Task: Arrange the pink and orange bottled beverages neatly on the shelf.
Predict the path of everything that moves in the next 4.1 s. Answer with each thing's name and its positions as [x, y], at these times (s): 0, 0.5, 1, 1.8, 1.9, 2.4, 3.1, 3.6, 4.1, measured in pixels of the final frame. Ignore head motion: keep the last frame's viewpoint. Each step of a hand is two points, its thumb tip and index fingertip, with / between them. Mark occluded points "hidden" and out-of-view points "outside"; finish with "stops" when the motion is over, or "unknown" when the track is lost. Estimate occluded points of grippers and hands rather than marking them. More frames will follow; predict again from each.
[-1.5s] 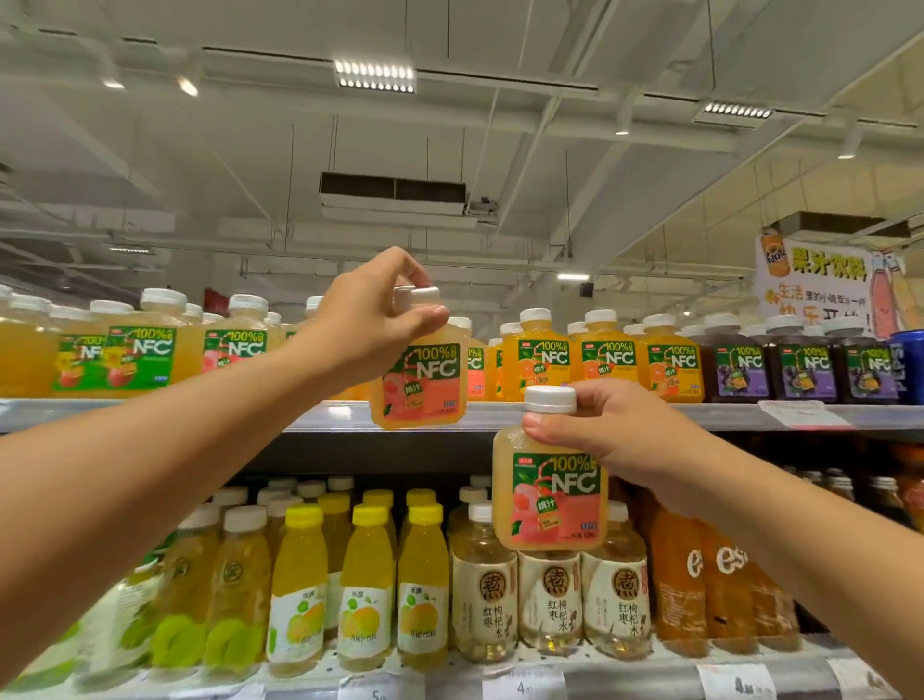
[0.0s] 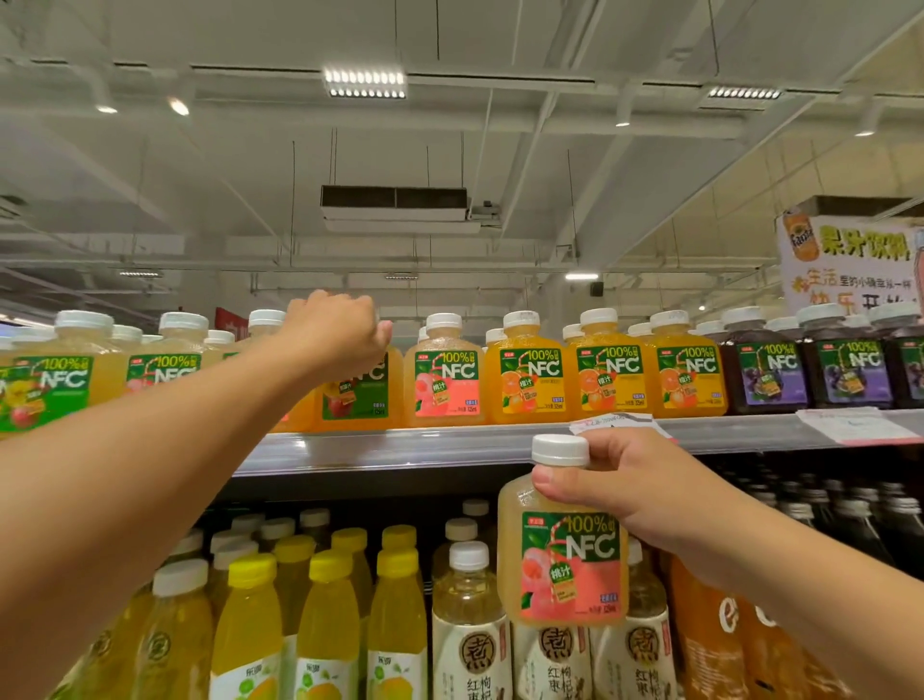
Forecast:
pink-label NFC peach juice bottle: [563, 541] [522, 572] [350, 361] [361, 376] stops
green-label NFC juice bottle: [357, 384] [324, 360] [90, 468] [76, 505] [72, 505] [81, 505] outside outside outside
left hand: [389, 318]/[360, 322] [338, 266]/[323, 250] [140, 362]/[136, 340] [126, 407]/[127, 390] [128, 408]/[127, 391] [143, 398]/[138, 388] outside outside outside
right hand: [534, 483]/[527, 472] [480, 519]/[479, 489] [304, 305]/[329, 304] [315, 352]/[353, 284] [321, 398]/[340, 294] [270, 401]/[286, 346] outside/[0, 534] outside outside

